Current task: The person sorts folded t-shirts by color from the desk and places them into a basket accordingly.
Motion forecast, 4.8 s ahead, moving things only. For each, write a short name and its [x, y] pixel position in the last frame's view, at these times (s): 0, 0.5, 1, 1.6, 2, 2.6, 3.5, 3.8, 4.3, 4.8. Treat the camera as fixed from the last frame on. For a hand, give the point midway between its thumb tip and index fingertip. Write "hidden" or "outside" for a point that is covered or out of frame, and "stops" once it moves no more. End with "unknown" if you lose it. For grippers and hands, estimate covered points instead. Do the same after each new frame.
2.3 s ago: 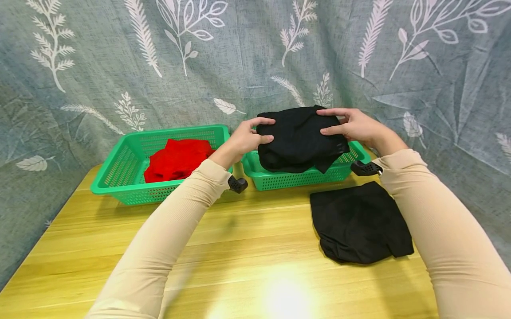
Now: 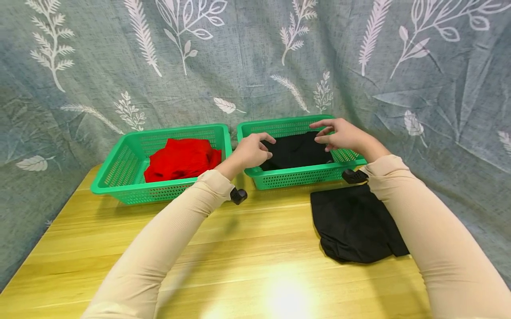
folded black t-shirt: [360, 223] [360, 223] [360, 223] [360, 223] [360, 223] [351, 224] [316, 225] [316, 225] [312, 229] [307, 233]
left hand: [279, 149] [290, 160] [317, 191] [337, 228] [337, 237] [323, 234] [285, 223] [287, 216] [296, 217] [296, 222]
right hand: [316, 134] [324, 139] [348, 158] [378, 196] [379, 207] [370, 213] [351, 212] [358, 209] [340, 216] [331, 221]

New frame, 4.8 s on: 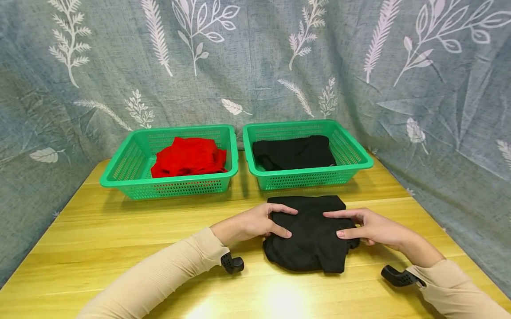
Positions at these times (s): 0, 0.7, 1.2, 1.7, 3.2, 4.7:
folded black t-shirt: [310, 233] [308, 234] [308, 227] [312, 221] [308, 144] [304, 136]
left hand: [299, 222] [298, 220] [298, 214] [300, 206] [302, 138] [292, 134]
right hand: [334, 222] [334, 221] [336, 215] [339, 207] [331, 135] [321, 125]

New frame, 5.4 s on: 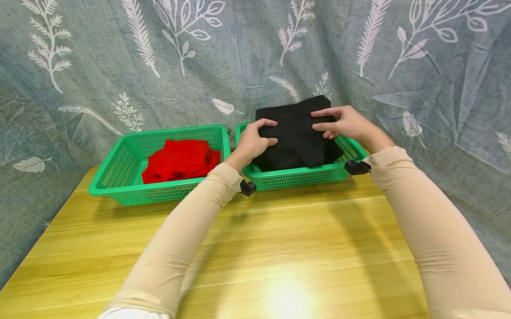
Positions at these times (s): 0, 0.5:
folded black t-shirt: [296, 135] [297, 151]
left hand: [283, 133] [273, 144]
right hand: [316, 122] [322, 143]

